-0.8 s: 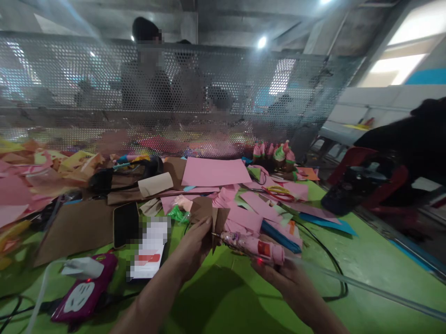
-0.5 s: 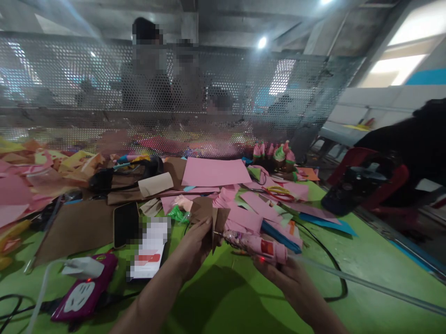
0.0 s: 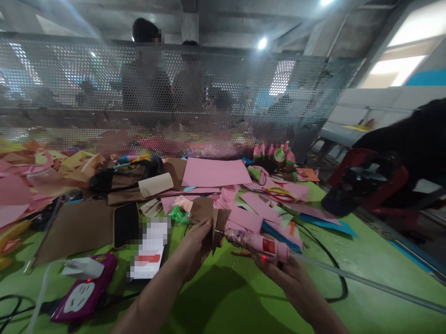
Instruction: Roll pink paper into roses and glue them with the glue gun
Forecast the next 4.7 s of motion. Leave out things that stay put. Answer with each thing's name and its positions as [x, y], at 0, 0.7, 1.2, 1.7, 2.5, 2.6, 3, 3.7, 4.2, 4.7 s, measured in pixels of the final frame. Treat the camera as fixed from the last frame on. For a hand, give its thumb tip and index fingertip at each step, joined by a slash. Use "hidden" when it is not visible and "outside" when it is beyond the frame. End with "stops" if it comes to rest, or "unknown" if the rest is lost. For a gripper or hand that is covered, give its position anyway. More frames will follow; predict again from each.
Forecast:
pink hot glue gun: [265, 246] [268, 244] [265, 246] [264, 249] [266, 241] [266, 240] [265, 247] [267, 245] [270, 240] [273, 240]
brown paper cone with pink rose: [220, 226] [221, 227] [220, 226] [220, 226] [221, 229] [221, 229] [221, 228] [221, 229] [223, 232] [224, 234]
left hand: [216, 219]/[222, 223] [216, 220]/[222, 226] [218, 219]/[222, 222] [218, 218]/[224, 220] [220, 219]/[225, 230] [219, 219]/[226, 228] [220, 219]/[226, 220] [219, 219]/[225, 228] [220, 220]/[228, 229] [221, 223]/[229, 232]

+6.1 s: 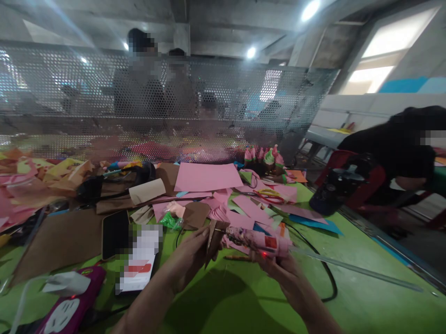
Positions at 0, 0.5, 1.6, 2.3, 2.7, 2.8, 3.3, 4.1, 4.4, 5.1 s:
pink hot glue gun: [266, 242] [265, 243] [263, 240] [267, 238] [263, 244] [262, 247] [260, 246] [259, 258] [257, 258] [258, 255]
left hand: [214, 228]/[221, 236] [213, 228]/[220, 236] [213, 229]/[221, 237] [212, 229]/[221, 239] [213, 228]/[219, 237] [213, 228]/[218, 237] [212, 227]/[219, 233] [209, 222]/[213, 225] [209, 221]/[213, 224] [209, 223]/[215, 228]
right hand: [256, 251]/[248, 249] [255, 251]/[244, 247] [252, 250]/[243, 246] [255, 247]/[253, 254] [252, 254]/[249, 259] [252, 257]/[246, 259] [251, 258]/[243, 255] [249, 270]/[240, 264] [248, 271]/[239, 264] [249, 267]/[240, 259]

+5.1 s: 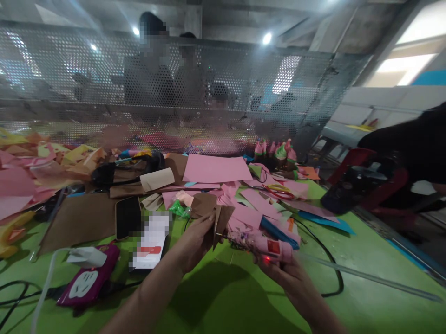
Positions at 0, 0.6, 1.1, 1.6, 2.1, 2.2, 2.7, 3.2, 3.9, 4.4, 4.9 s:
pink hot glue gun: [268, 247] [270, 243] [274, 242] [270, 246] [268, 246] [267, 248] [270, 241] [272, 240] [338, 239] [335, 258] [324, 253]
left hand: [220, 213]/[225, 218] [222, 215]/[226, 221] [223, 216]/[226, 223] [222, 215]/[228, 221] [221, 215]/[229, 219] [221, 215]/[228, 220] [222, 216]/[226, 225] [221, 217]/[229, 223] [227, 229]/[227, 222] [222, 231]/[222, 216] [220, 227]/[222, 218]
right hand: [259, 258]/[249, 249] [261, 253]/[249, 245] [261, 251]/[253, 250] [259, 255]/[248, 249] [257, 257]/[247, 251] [257, 258]/[247, 252] [259, 250]/[249, 246] [264, 247]/[257, 249] [322, 244]/[311, 237] [337, 260]/[329, 252] [331, 261]/[324, 246]

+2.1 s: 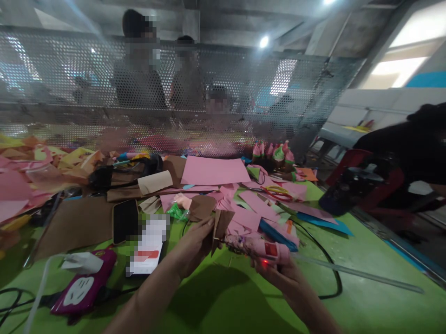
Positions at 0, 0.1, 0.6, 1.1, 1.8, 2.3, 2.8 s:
pink hot glue gun: [266, 250] [265, 251] [268, 244] [270, 243] [336, 241] [333, 260] [322, 255]
brown paper cone with pink rose: [221, 227] [221, 227] [221, 229] [222, 231] [223, 226] [216, 222] [216, 218]
left hand: [219, 218]/[227, 222] [219, 218]/[226, 223] [220, 219]/[224, 228] [219, 220]/[227, 226] [225, 232]/[225, 225] [220, 234]/[220, 219] [218, 230]/[221, 221]
right hand: [255, 260]/[245, 254] [255, 261]/[245, 255] [257, 253]/[247, 250] [262, 251]/[255, 252] [320, 246]/[309, 239] [336, 263]/[328, 254] [330, 263]/[323, 248]

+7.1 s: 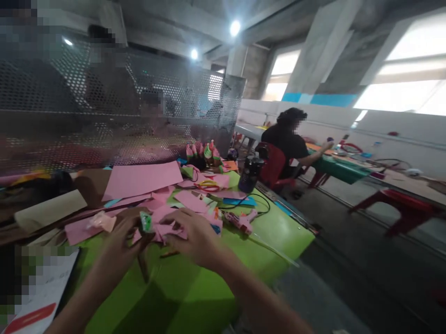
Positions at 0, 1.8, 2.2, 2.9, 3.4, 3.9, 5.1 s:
pink hot glue gun: [241, 223] [264, 212] [257, 221] [252, 220] [245, 216] stops
small clear bag of green bits: [146, 223] [142, 225] [143, 226] [147, 226] [148, 224] [158, 226] [157, 230]
left hand: [154, 230]/[151, 221] [149, 233]/[142, 226] [149, 234]/[143, 227] [151, 234]/[147, 228] [149, 231]/[154, 226] [145, 238]/[156, 235] [151, 233]/[157, 234]
right hand: [167, 236]/[162, 223] [274, 215]/[261, 213] [267, 223]/[257, 222] [262, 220]/[264, 221] [154, 234]/[153, 212] [160, 234]/[157, 229] [161, 232]/[160, 230]

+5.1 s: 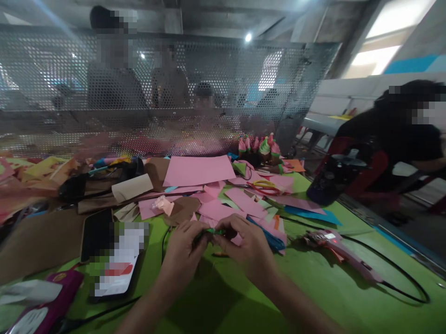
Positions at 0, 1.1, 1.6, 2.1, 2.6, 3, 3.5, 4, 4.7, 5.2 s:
brown paper cone with pink rose: [195, 255] [195, 255] [195, 255] [195, 255] [195, 255] [195, 255] [195, 255] [195, 255] [182, 260] [170, 265]
small clear bag of green bits: [213, 232] [209, 229] [194, 225] [174, 200] [178, 206] stops
tiny green piece: hidden hidden [221, 223] [223, 216] [213, 222] [198, 220] [186, 211] [199, 218] [196, 221] hidden
left hand: [206, 233]/[212, 236] [211, 230]/[215, 227] [200, 223]/[202, 225] [172, 203]/[167, 191] [210, 226]/[216, 220] [202, 221]/[201, 224] [186, 207]/[190, 207] [195, 215]/[201, 221] [199, 221]/[199, 219] [168, 202]/[166, 209]
right hand: [217, 235]/[216, 233] [220, 236]/[216, 236] [223, 222]/[224, 223] [227, 218]/[224, 212] [215, 226]/[218, 223] [206, 235]/[200, 219] [192, 216]/[191, 210] [200, 217]/[202, 215] [199, 219]/[199, 219] [182, 262]/[161, 262]

